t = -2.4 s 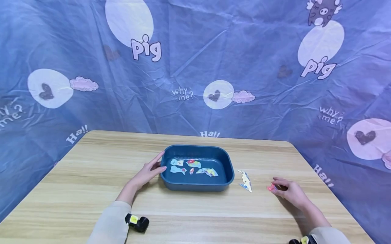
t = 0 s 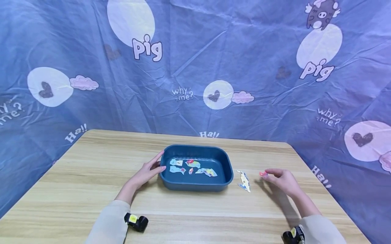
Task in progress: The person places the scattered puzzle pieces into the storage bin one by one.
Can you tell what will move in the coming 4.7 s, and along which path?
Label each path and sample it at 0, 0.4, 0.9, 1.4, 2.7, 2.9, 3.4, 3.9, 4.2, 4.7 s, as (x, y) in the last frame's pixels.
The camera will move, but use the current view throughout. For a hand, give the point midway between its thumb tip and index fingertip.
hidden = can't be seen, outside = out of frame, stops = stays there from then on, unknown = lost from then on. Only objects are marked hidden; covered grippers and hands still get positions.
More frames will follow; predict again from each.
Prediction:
small red puzzle piece: (264, 174) (255, 163) (240, 155) (226, 152) (195, 153) (191, 155) (181, 159) (177, 161) (174, 164) (172, 170)
right hand: (269, 175) (261, 164) (245, 157) (231, 153) (199, 154) (195, 156) (185, 159) (180, 162) (177, 166) (176, 171)

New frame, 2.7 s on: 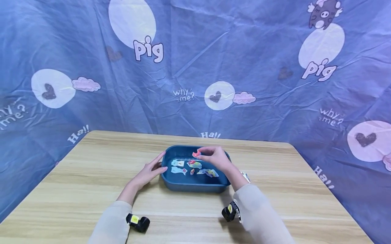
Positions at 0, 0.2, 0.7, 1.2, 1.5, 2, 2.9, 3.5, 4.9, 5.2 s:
small red puzzle piece: (197, 154) (193, 155) (183, 159) (179, 162) (175, 165) (174, 170) (174, 176) (174, 177) stops
right hand: (201, 155) (196, 157) (187, 160) (182, 163) (179, 167) (177, 171) (177, 175) (177, 177) (175, 175) (177, 169)

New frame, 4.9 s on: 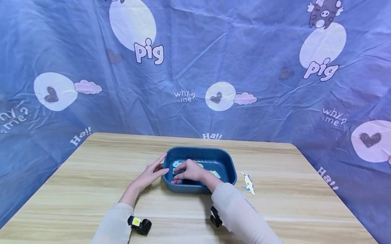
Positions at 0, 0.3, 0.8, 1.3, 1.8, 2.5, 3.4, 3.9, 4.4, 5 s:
right hand: (176, 177) (178, 171) (188, 163) (209, 157) (230, 158) (250, 169) (251, 180) (252, 178) (255, 183) (250, 184)

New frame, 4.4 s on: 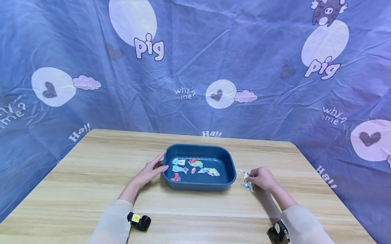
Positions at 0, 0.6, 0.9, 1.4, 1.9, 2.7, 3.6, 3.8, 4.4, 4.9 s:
long white puzzle piece: (247, 181) (246, 182) (246, 182) (246, 183) (246, 182) (248, 174) (244, 158) (242, 156) (230, 153) (212, 155)
right hand: (254, 181) (249, 181) (247, 181) (249, 182) (250, 182) (252, 174) (249, 159) (247, 158) (234, 154) (217, 154)

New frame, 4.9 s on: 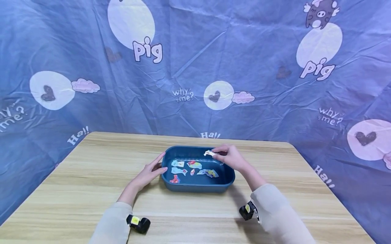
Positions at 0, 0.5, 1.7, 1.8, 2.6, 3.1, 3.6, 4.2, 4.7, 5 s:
long white puzzle piece: (213, 155) (203, 158) (193, 167) (193, 168) (193, 174) (193, 176) (193, 177) (194, 177) (196, 179) (197, 179)
right hand: (216, 155) (206, 158) (195, 168) (195, 169) (195, 174) (195, 176) (194, 178) (194, 179) (194, 177) (193, 174)

